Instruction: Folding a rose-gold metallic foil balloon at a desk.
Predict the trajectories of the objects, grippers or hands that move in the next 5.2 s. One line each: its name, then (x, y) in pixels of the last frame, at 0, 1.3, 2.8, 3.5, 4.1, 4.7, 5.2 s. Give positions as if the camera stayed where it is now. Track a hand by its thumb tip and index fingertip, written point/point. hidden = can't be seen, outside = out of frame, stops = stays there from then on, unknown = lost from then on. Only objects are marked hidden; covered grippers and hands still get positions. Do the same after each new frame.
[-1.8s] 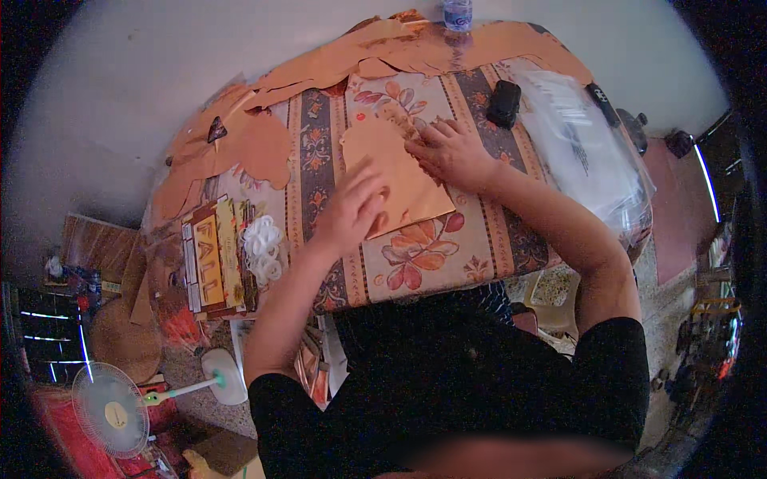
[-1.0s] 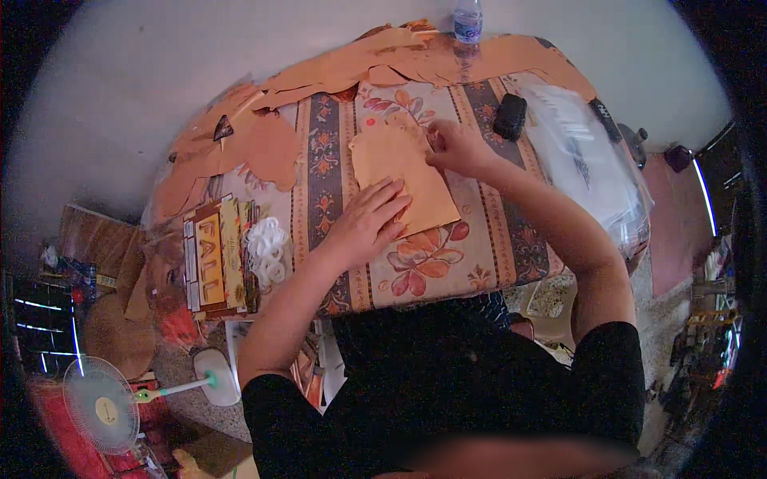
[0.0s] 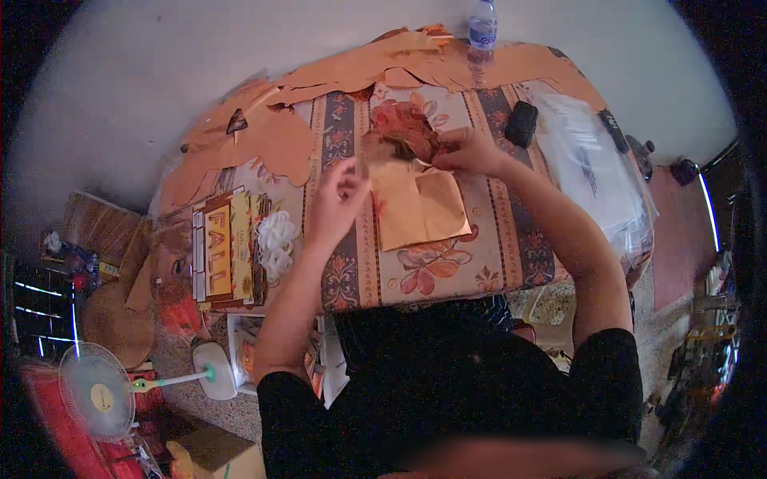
rose-gold foil balloon: (415, 186) (425, 225) (436, 232) (439, 231) (431, 240) (422, 237) (421, 235)
left hand: (371, 186)/(359, 159) (378, 204)/(377, 186) (393, 228)/(401, 206) (408, 253)/(412, 230) (406, 255)/(412, 229) (362, 212)/(370, 194) (372, 221)/(379, 207)
right hand: (434, 160)/(432, 158) (452, 197)/(448, 185) (458, 201)/(448, 190) (477, 191)/(462, 177) (440, 239)/(430, 195) (439, 244)/(431, 197) unknown

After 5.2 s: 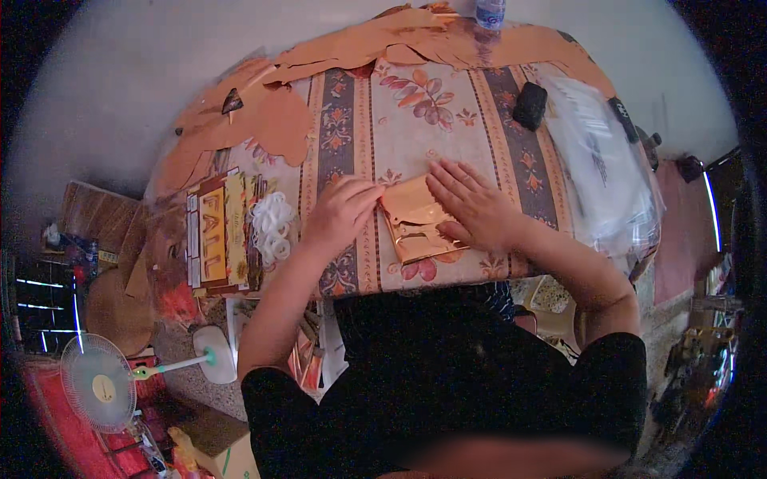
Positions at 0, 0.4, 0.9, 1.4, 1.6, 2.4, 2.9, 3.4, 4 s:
left hand: (371, 203)/(379, 188) (376, 202)/(379, 188) (372, 200)/(377, 187) (373, 201)/(379, 188) (375, 201)/(380, 190) (373, 202)/(378, 190) (363, 212)/(377, 195) (392, 242)/(409, 209) (410, 258)/(405, 212)

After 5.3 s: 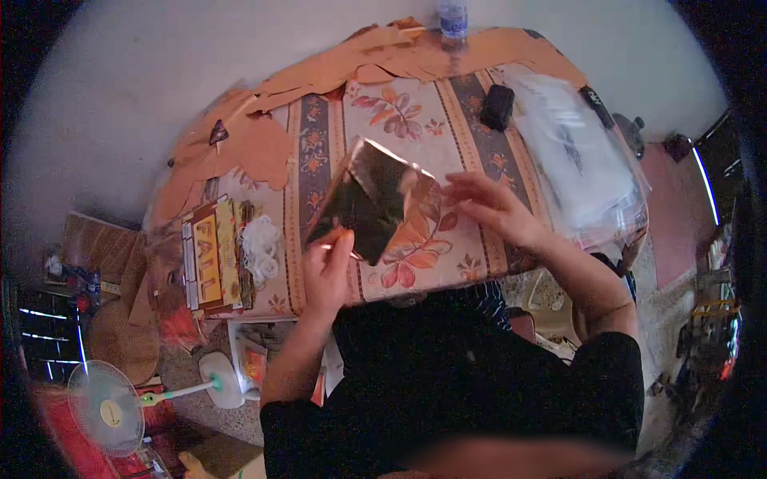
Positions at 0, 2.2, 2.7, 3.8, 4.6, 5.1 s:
rose-gold foil balloon: (374, 200) (402, 178) (456, 117) (436, 134) (417, 198) (425, 195)
FALL insert card with grey back: (209, 257) (204, 254) (246, 179) (410, 201) stops
left hand: (355, 238)/(358, 245) (221, 238)/(218, 241) (186, 212)/(166, 201) (374, 223)/(370, 215) (376, 226)/(366, 211) (417, 222)/(408, 186)
right hand: (462, 202)/(447, 177) (431, 183)/(439, 200) (481, 135)/(469, 142) (469, 139)/(463, 146) (436, 186)/(446, 187) (442, 185)/(448, 180)

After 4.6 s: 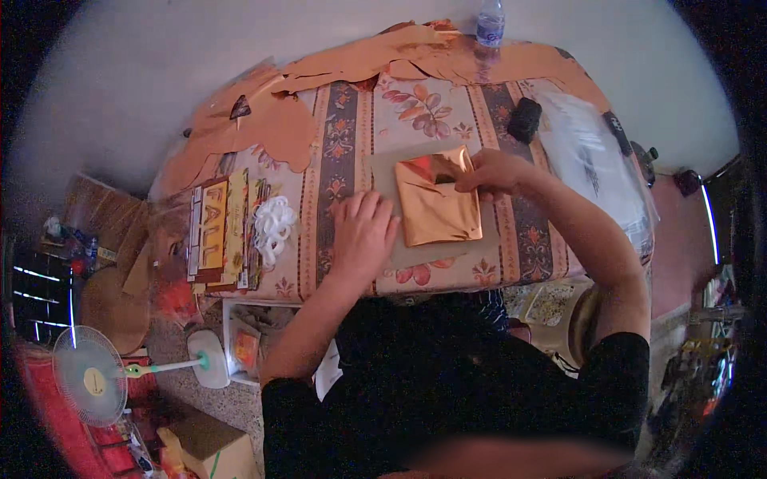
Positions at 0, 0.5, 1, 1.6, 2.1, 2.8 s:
rose-gold foil balloon: (437, 198) (446, 195) (445, 196) (445, 199) (439, 198) (474, 188)
FALL insert card with grey back: (424, 204) (424, 204) (424, 204) (424, 204) (424, 204) (462, 188)
left hand: (395, 219)/(387, 204) (436, 221)/(431, 185) (439, 221)/(433, 186) (431, 237)/(429, 188) (433, 235)/(429, 184) (459, 220)/(464, 172)
right hand: (459, 188)/(467, 190) (463, 188)/(469, 184) (469, 220)/(466, 177) (466, 201)/(459, 166) (446, 199)/(441, 159) (470, 189)/(474, 149)

